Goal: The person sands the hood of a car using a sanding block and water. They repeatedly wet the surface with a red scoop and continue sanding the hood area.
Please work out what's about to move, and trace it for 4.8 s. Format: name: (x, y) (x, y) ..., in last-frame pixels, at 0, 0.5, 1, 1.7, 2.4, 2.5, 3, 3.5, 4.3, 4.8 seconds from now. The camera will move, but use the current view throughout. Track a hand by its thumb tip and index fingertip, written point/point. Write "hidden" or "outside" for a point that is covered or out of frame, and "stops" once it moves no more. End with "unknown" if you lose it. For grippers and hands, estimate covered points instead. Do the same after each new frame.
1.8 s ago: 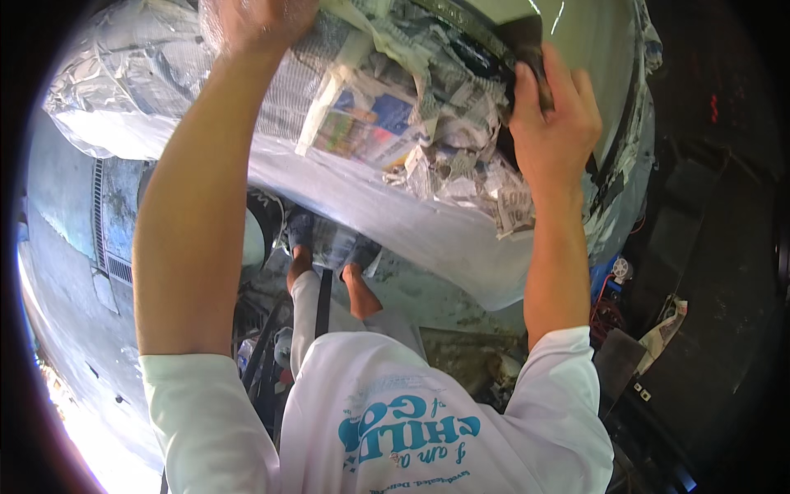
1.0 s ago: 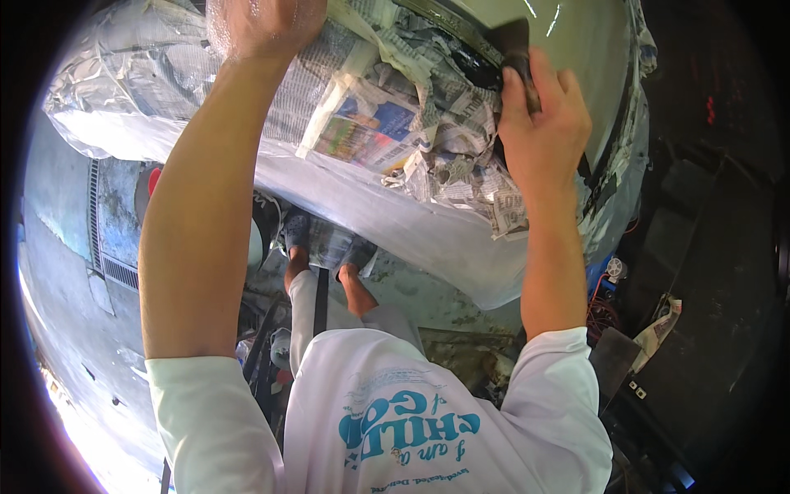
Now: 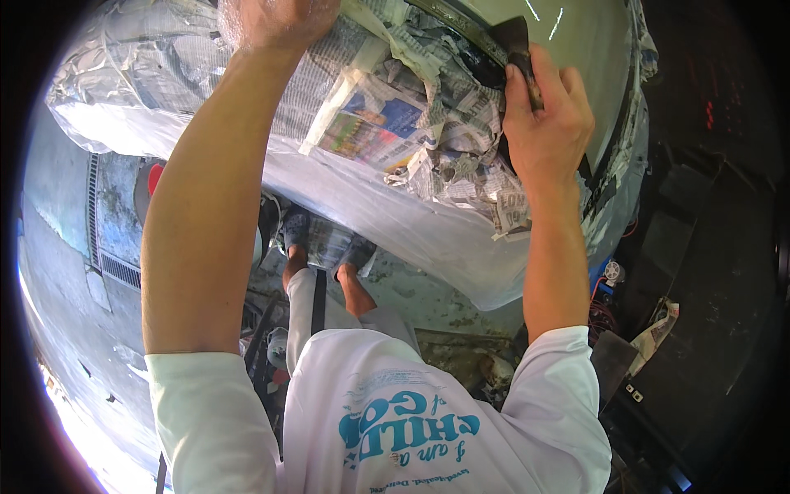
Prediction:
metal scraper with wooden handle: (517, 53) (509, 46) (486, 19) (584, 102) (506, 34) (486, 19) (460, 1) outside (490, 26) (494, 17)
right hand: (510, 74)/(524, 47) (503, 65)/(513, 37) (492, 55)/(500, 27) (563, 115)/(564, 110) (496, 51)/(518, 55) (484, 42)/(505, 46) (451, 20)/(477, 29) (445, 17)/(474, 23) (476, 42)/(501, 53) (480, 32)/(506, 42)

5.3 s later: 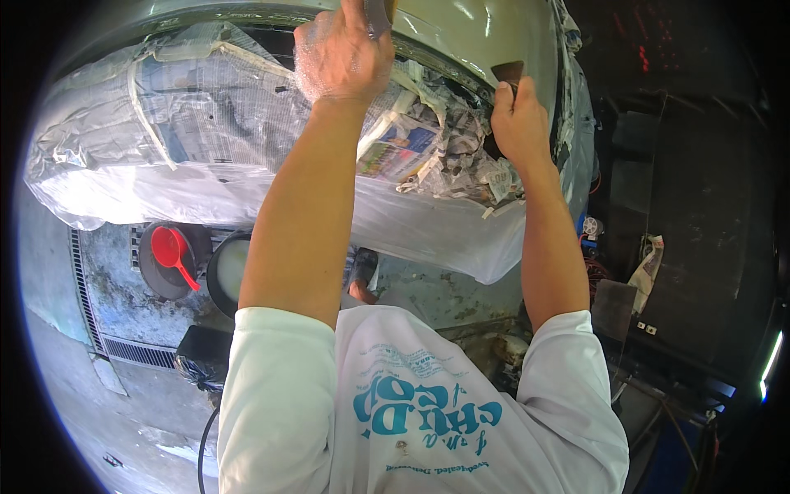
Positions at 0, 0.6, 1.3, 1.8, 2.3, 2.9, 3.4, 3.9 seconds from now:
metal scraper with wooden handle: (509, 78) (479, 71) (489, 78) (484, 74) (459, 65) (471, 68) (491, 82) (487, 80)
folded dark sandpaper sheet: (379, 15) (376, 19) (379, 23) (386, 21) (381, 20) (370, 20) (365, 24) (366, 27)
left hand: (378, 32)/outside (380, 16)/outside (379, 27)/outside (381, 30)/outside (377, 27)/outside (377, 11)/outside (375, 4)/outside (377, 4)/outside
right hand: (501, 83)/(511, 93) (476, 86)/(488, 89) (482, 87)/(495, 94) (477, 86)/(491, 90) (458, 80)/(472, 82) (471, 80)/(485, 85) (488, 92)/(500, 97) (483, 91)/(494, 96)

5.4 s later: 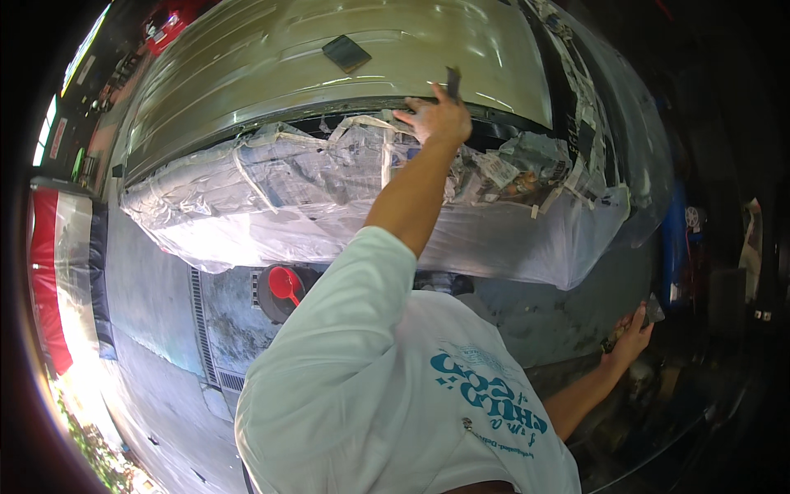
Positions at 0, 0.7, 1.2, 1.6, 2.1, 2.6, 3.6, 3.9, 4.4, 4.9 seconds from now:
metal scraper with wooden handle: (642, 319) (636, 291) (617, 287) (607, 317) (604, 331) (591, 327) (495, 124) (478, 110) stops
folded dark sandpaper sheet: (453, 83) (466, 158) (446, 108) (450, 115) (441, 107) (308, 85) (320, 94) hidden hidden hidden
left hand: (455, 98)/(434, 87) (479, 175)/(467, 177) (444, 123)/(447, 110) (441, 132)/(444, 112) (438, 120)/(425, 109) (325, 80)/(326, 93) (339, 94)/(332, 98) (339, 85)/(329, 92) (333, 92)/(326, 94) (332, 86)/(331, 101)
right hand: (643, 306)/(642, 300) (645, 269)/(642, 265) (622, 267)/(619, 265) (612, 301)/(611, 298) (611, 319)/(608, 317) (614, 312)/(621, 313) (489, 134)/(500, 133) (475, 119)/(482, 107) stops

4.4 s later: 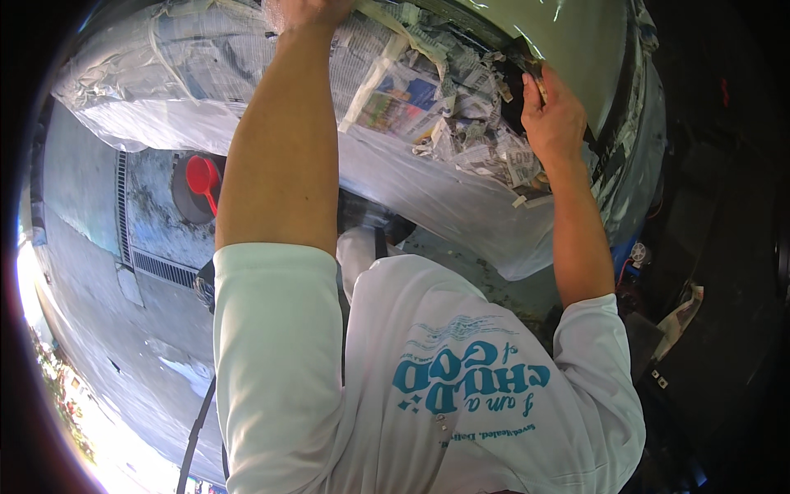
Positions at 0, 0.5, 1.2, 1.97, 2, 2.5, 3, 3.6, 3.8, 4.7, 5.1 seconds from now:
metal scraper with wooden handle: (528, 64) (531, 63) (534, 62) (543, 61) (547, 61) (542, 61) (531, 59) (529, 63) (558, 85) (529, 50) (526, 54)
right hand: (525, 77)/(541, 64) (527, 74)/(538, 63) (530, 74)/(541, 61) (531, 74)/(546, 64) (533, 73)/(549, 62) (535, 75)/(544, 58) (533, 70)/(523, 44) (535, 79)/(526, 53) (550, 89)/(551, 69) (516, 44)/(527, 56) (515, 46)/(529, 52)

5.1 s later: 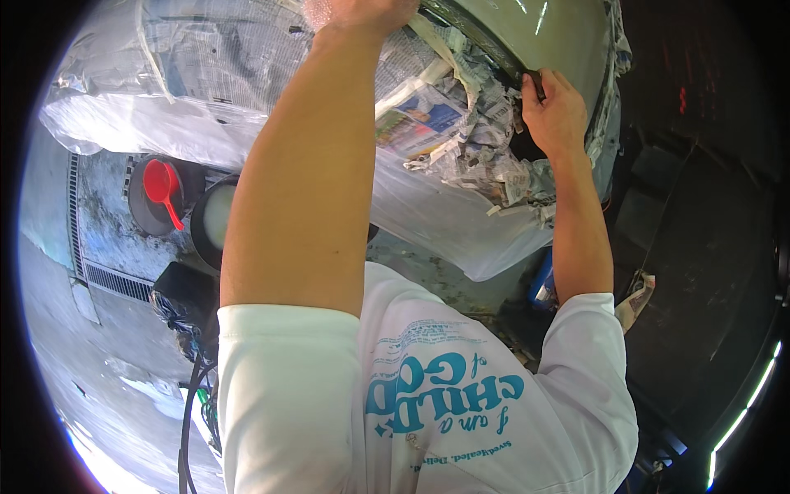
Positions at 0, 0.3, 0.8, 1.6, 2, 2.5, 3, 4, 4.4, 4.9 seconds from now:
metal scraper with wooden handle: (533, 85) (532, 82) (540, 86) (540, 85) (552, 99) (548, 93) (549, 90) (553, 94) (550, 86) (541, 82)
right hand: (525, 77)/(535, 84) (526, 72)/(536, 75) (531, 77)/(541, 75) (531, 74)/(538, 76) (542, 88)/(552, 92) (536, 79)/(545, 83) (537, 79)/(548, 79) (541, 84)/(549, 90) (537, 76)/(539, 82) (529, 71)/(538, 80)

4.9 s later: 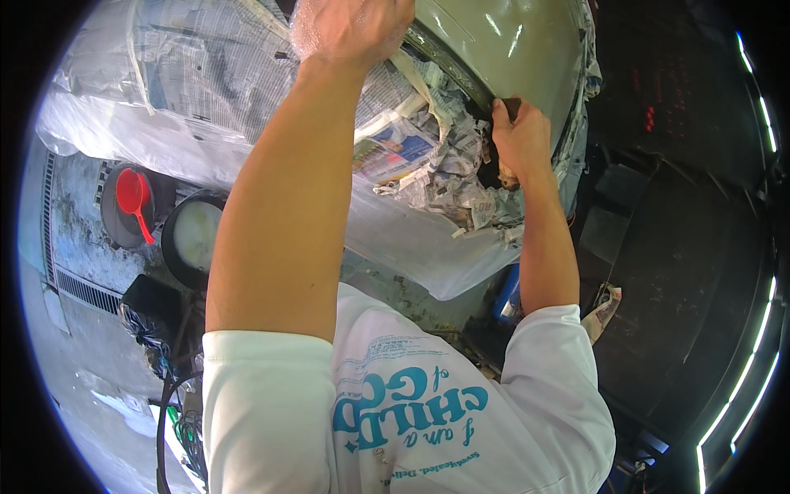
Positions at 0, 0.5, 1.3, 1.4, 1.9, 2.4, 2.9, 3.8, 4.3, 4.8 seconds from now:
metal scraper with wooden handle: (509, 112) (498, 102) (498, 101) (499, 102) (502, 102) (514, 116) (513, 107) (511, 113) (520, 126) (509, 113)
right hand: (498, 103)/(506, 110) (485, 94)/(494, 102) (485, 89)/(495, 94) (487, 93)/(498, 97) (489, 90)/(497, 99) (500, 104)/(506, 113) (500, 98)/(505, 107) (503, 99)/(508, 106) (510, 112)/(517, 116) (499, 102)/(505, 112)

